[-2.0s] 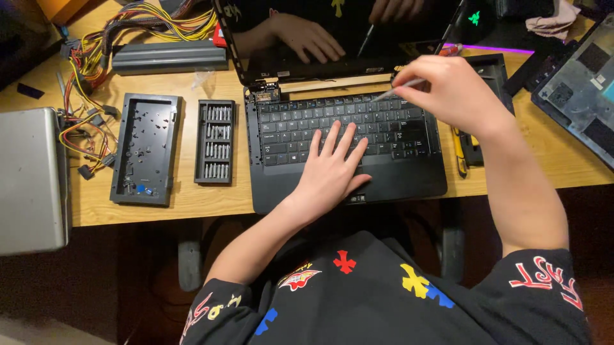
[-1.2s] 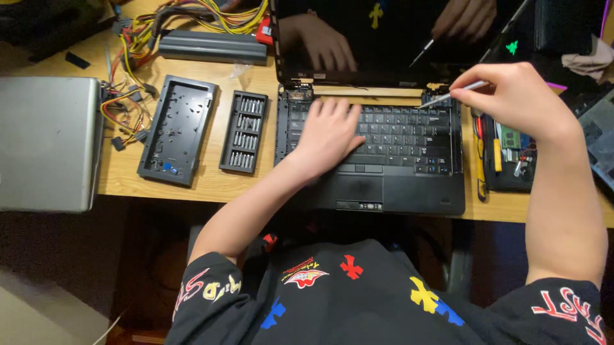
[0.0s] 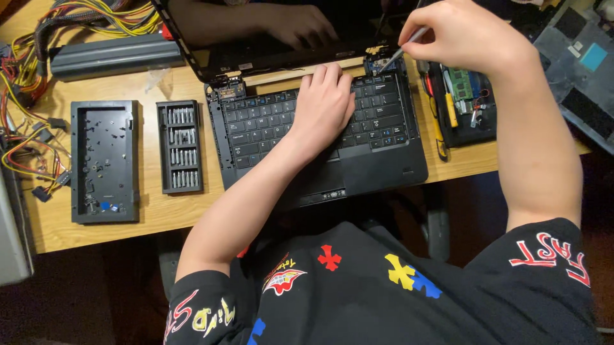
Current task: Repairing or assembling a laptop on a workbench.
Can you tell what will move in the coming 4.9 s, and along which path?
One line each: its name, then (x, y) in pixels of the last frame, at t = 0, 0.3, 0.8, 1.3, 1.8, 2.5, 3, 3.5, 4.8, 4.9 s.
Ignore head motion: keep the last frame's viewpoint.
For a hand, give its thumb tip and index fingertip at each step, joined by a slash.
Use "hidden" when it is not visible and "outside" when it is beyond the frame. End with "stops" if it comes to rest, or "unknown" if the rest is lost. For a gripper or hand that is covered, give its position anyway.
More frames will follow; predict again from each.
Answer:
silver precision screwdriver: (403, 49) (407, 46) (389, 53) (384, 58) (388, 56) (389, 53) (394, 43) (389, 52) (399, 46) (404, 44)
left hand: (352, 96)/(347, 83) (351, 97)/(346, 82) (359, 108)/(366, 82) (358, 110)/(364, 84) (358, 110)/(365, 84) (357, 109)/(364, 83) (356, 108)/(365, 83) (357, 109)/(365, 84) (379, 71)/(372, 67) (379, 71)/(372, 69)
right hand: (409, 46)/(406, 37) (406, 49)/(401, 41) (385, 47)/(399, 39) (383, 53)/(392, 40) (385, 51)/(389, 36) (381, 49)/(399, 39) (397, 46)/(388, 36) (385, 46)/(394, 38) (404, 47)/(396, 39) (411, 46)/(404, 34)

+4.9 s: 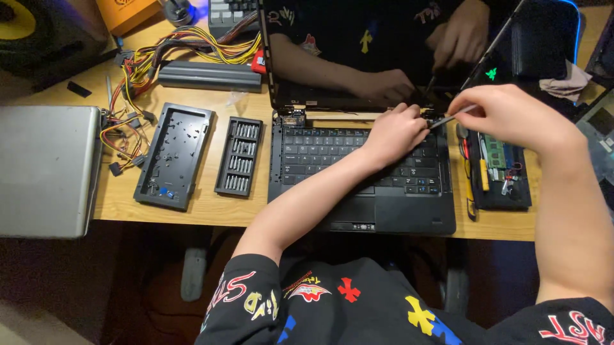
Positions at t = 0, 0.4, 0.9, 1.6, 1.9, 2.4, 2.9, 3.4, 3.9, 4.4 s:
silver precision screwdriver: (453, 116) (544, 76) hidden hidden hidden hidden hidden hidden hidden hidden
black laptop's screen lid: (376, 50) (376, 50) (380, 43) (381, 41) (383, 44) (385, 42) stops
left hand: (426, 133)/(420, 131) (426, 133)/(419, 129) (427, 133)/(423, 132) (422, 129)/(419, 128) (423, 129)/(420, 127) (426, 129)/(423, 127) (431, 136)/(427, 137) (432, 136)/(428, 136) (442, 130)/(438, 127) (437, 110)/(440, 114)
right hand: (459, 118)/(454, 108) (543, 65)/(536, 74) (481, 59)/(481, 53) (462, 72)/(464, 68) (462, 67)/(466, 66) (457, 66)/(464, 54) (457, 64)/(464, 51) (456, 66)/(462, 55) (461, 67)/(469, 59) (456, 62)/(461, 51)

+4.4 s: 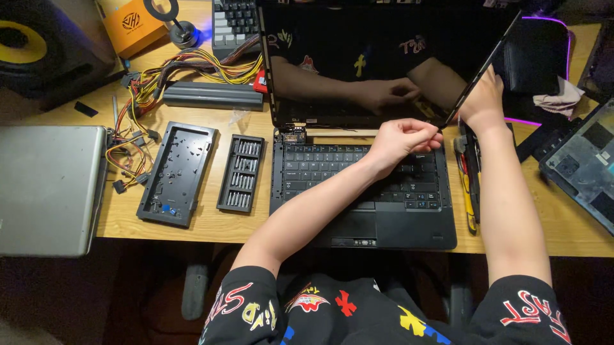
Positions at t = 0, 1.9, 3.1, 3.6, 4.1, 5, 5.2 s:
silver precision screwdriver: hidden hidden hidden hidden (481, 91) (383, 204) (377, 208)
black laptop's screen lid: (376, 63) (366, 63) (353, 69) (358, 69) (342, 93) stops
left hand: (432, 128)/(436, 131) (171, 133)/(170, 128) (191, 135)/(190, 126) (191, 136)/(188, 128) (276, 167)/(276, 155) (337, 219)/(335, 214) (337, 215)/(335, 209)
right hand: (450, 80)/(455, 69) (478, 95)/(478, 96) (452, 85)/(448, 83) (453, 84)/(450, 83) (497, 73)/(486, 87) (392, 207)/(389, 197) (389, 203)/(388, 195)

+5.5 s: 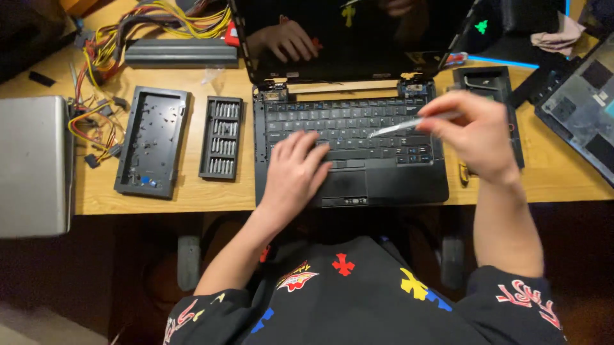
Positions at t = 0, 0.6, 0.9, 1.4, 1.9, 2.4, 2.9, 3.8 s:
silver precision screwdriver: (413, 123) (296, 81) (294, 80) (289, 84) (287, 92) (285, 89) (286, 83) (284, 80)
left hand: (328, 166)/(324, 147) (324, 153)/(310, 122) stops
right hand: (423, 123)/(423, 115) (295, 80)/(300, 72) (293, 78)/(298, 71) (288, 78)/(293, 70) (279, 82)/(290, 72) (281, 79)/(288, 72) (284, 79)/(289, 72) (285, 81)/(280, 75)

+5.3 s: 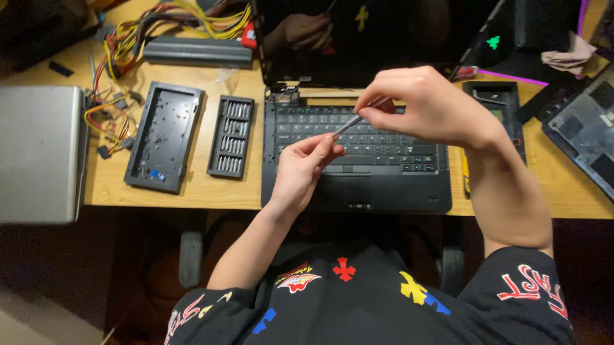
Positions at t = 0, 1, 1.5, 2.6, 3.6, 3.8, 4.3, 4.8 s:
silver precision screwdriver: (359, 118) (382, 202) (392, 181) (390, 161) (367, 166) stops
black laptop's screen lid: (369, 38) (369, 38) (369, 38) (369, 38) (369, 38) (381, 15) (379, 10) (377, 14)
left hand: (326, 138)/(338, 135) (338, 139)/(350, 158) (319, 135)/(335, 146) (213, 124)/(209, 129) (349, 178)/(349, 174) stops
right hand: (366, 114)/(361, 104) (385, 193)/(376, 155) (396, 174)/(396, 133) (400, 155)/(398, 137) (488, 41)/(504, 21) (493, 36)/(502, 23) (468, 42)/(485, 10) (467, 47)/(483, 19)

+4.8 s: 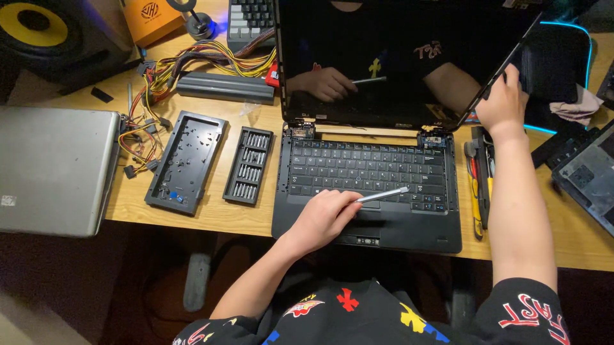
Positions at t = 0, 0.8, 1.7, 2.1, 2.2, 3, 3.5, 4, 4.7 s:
right hand: (478, 92)/(493, 68) (470, 88)/(481, 67) (486, 91)/(500, 68) (491, 93)/(502, 68) (488, 91)/(499, 68) (492, 92)/(505, 68) (492, 91)/(502, 70) (492, 94)/(502, 70) (487, 90)/(491, 70)

